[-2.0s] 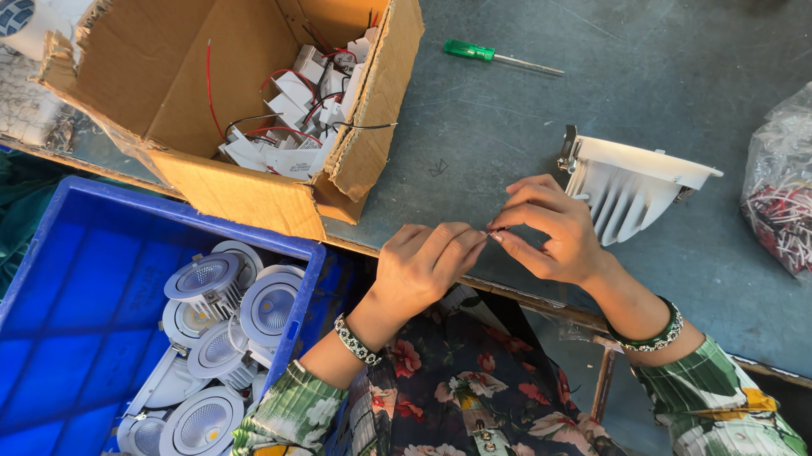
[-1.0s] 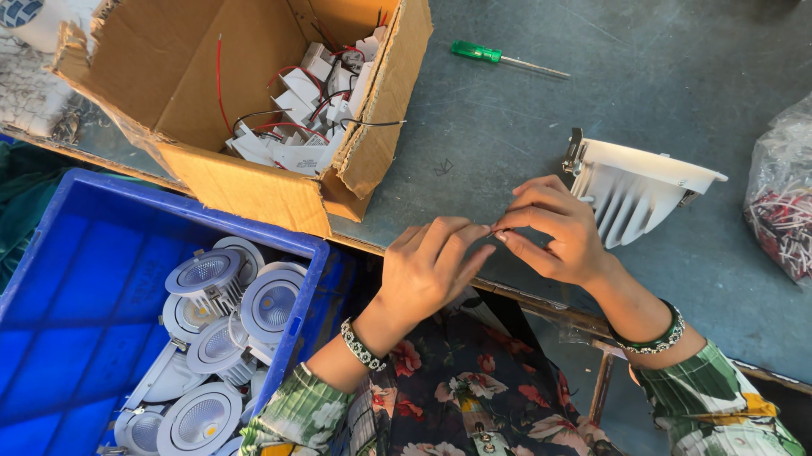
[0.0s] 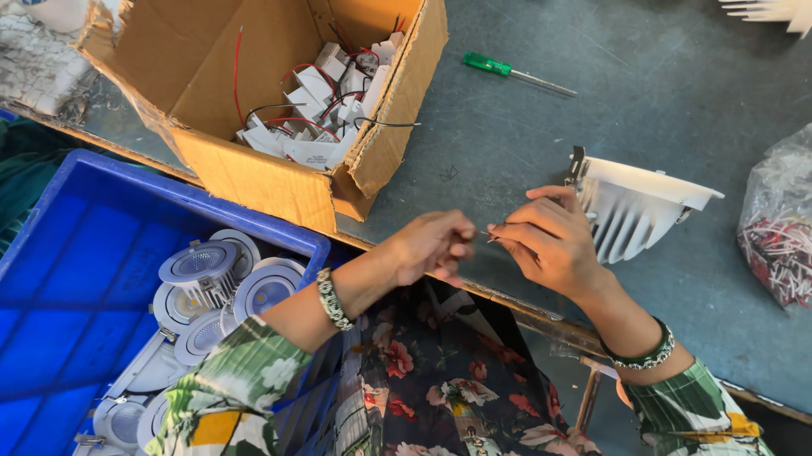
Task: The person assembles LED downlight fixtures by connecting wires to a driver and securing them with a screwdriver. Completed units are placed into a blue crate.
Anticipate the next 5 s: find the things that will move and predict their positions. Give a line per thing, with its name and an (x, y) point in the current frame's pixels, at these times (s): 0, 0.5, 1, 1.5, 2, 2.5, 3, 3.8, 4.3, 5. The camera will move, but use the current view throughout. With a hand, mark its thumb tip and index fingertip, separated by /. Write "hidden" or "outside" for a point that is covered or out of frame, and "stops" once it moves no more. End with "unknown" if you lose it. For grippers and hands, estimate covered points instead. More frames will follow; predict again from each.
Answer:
left hand: (471, 223)/(467, 237) (482, 239)/(473, 217) (497, 219)/(493, 217) (486, 236)/(475, 215) (489, 235)/(484, 224) (485, 234)/(483, 237) (488, 242)/(486, 244) (473, 234)/(488, 251) (493, 251)/(492, 240) (477, 237)/(491, 251)

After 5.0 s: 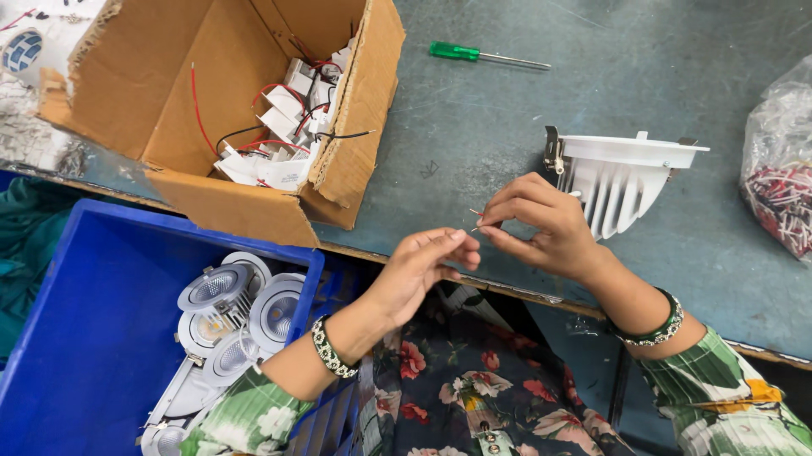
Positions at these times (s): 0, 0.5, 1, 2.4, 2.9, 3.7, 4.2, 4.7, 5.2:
left hand: (455, 234)/(472, 246) (459, 227)/(467, 241) (467, 235)/(473, 242) (462, 235)/(480, 248) (478, 242)/(476, 247) (464, 243)/(460, 250) (442, 234)/(451, 238) (461, 237)/(476, 249) (473, 239)/(475, 244)
right hand: (485, 231)/(487, 219) (484, 233)/(486, 220) (487, 232)/(488, 223) (489, 234)/(489, 226) (484, 239)/(488, 232) (483, 244)/(488, 235) (485, 238)/(486, 229) (487, 232)/(489, 231) (487, 236)/(491, 236)

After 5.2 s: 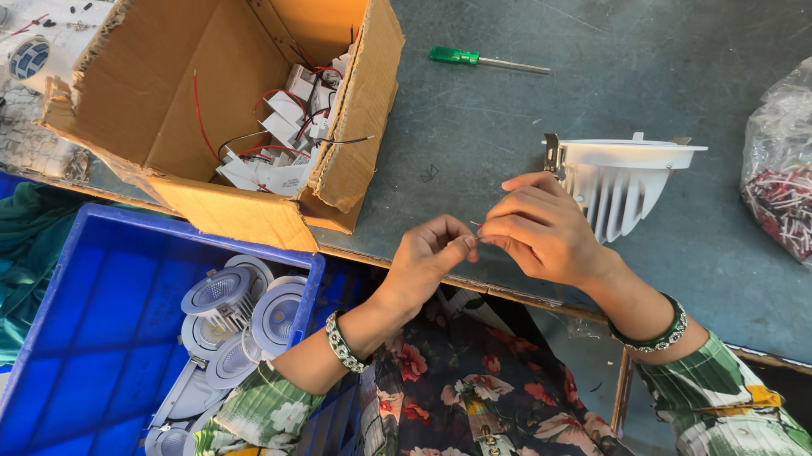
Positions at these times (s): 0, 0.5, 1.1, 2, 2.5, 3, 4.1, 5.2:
left hand: (472, 238)/(474, 243) (466, 251)/(471, 248) (458, 246)/(467, 251) (474, 241)/(478, 247) (470, 243)/(475, 240) (453, 223)/(451, 221) (473, 242)/(467, 244) (463, 229)/(476, 245)

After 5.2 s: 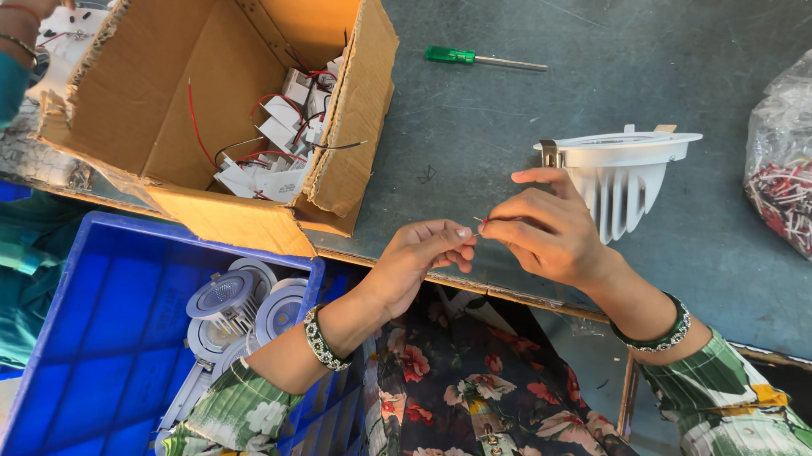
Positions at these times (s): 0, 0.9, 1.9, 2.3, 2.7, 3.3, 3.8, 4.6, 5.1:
left hand: (460, 229)/(475, 244) (437, 235)/(430, 232) (457, 263)/(461, 260) (463, 262)/(466, 258) (470, 261)/(470, 258) (466, 255)/(455, 240) (472, 248)/(458, 229) (474, 261)/(466, 238) (478, 237)/(477, 230)
right hand: (492, 226)/(489, 231) (483, 242)/(486, 236) (480, 243)/(482, 231) (477, 252)/(480, 232) (476, 254)/(480, 231) (483, 243)/(488, 231) (489, 245)/(493, 204) (488, 237)/(500, 208) (488, 246)/(490, 213)

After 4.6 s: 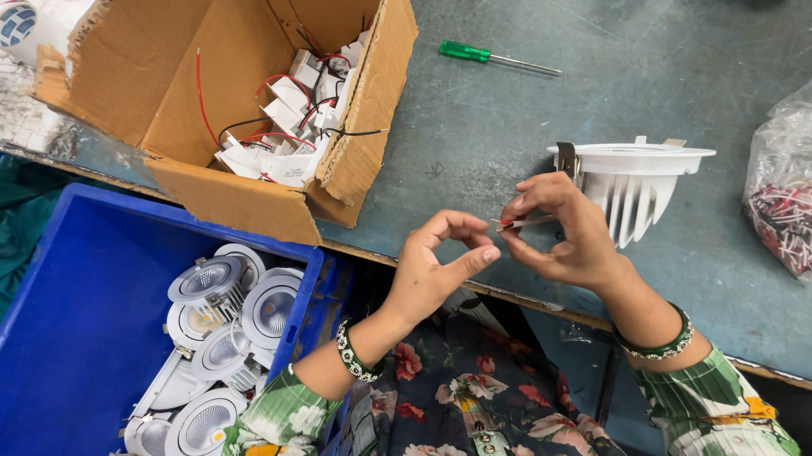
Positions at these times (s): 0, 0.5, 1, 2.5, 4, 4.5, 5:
white finned LED downlight: (631, 186) (631, 186) (631, 188) (644, 195) (648, 164) (664, 156) (671, 149)
red and white downlight lead wires: (507, 224) (509, 225) (520, 216) (503, 218) (529, 202) (546, 196) (551, 193)
green-handled screwdriver: (491, 57) (491, 57) (491, 57) (491, 57) (491, 57) (496, 67) (468, 144)
left hand: (493, 256)/(483, 233) (500, 232)/(497, 225) (506, 222)/(504, 216) (329, 64)/(325, 57) (482, 277)/(480, 211) (482, 89)/(487, 51) (453, 165)/(447, 148)
right hand: (505, 233)/(524, 204) (506, 242)/(514, 209) (522, 226)/(525, 212) (511, 222)/(514, 216) (529, 208)/(536, 203) (545, 203)/(550, 196) (551, 201)/(557, 194)

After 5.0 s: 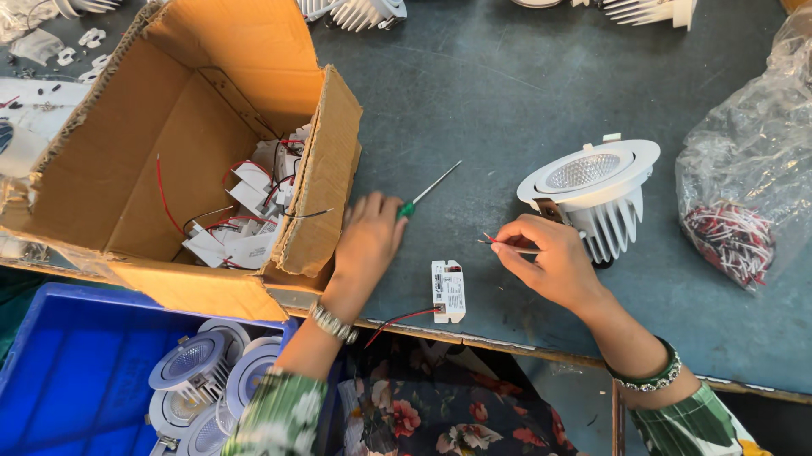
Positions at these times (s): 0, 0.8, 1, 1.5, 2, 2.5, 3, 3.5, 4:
white finned LED downlight: (593, 193) (558, 213) stops
red and white downlight lead wires: (495, 242) (465, 274) (467, 271) (462, 274) (460, 275) (461, 275) (462, 280) (461, 286) (460, 287)
green-handled screwdriver: (414, 203) (385, 260) (384, 251) (394, 233) stops
left hand: (406, 221)/(398, 206) (394, 269)/(377, 256) (394, 271)/(376, 257) (411, 275)/(383, 254) (411, 274)/(385, 251) (414, 278)/(386, 255) (422, 283)/(397, 258) (430, 294)/(400, 266) (431, 293)/(402, 263)
right hand: (496, 250)/(501, 242) (470, 279)/(473, 272) (470, 278)/(474, 274) (465, 281)/(469, 274) (464, 282)/(469, 275) (465, 282)/(470, 275) (466, 286)/(470, 281) (465, 292)/(470, 286) (464, 293)/(468, 286)

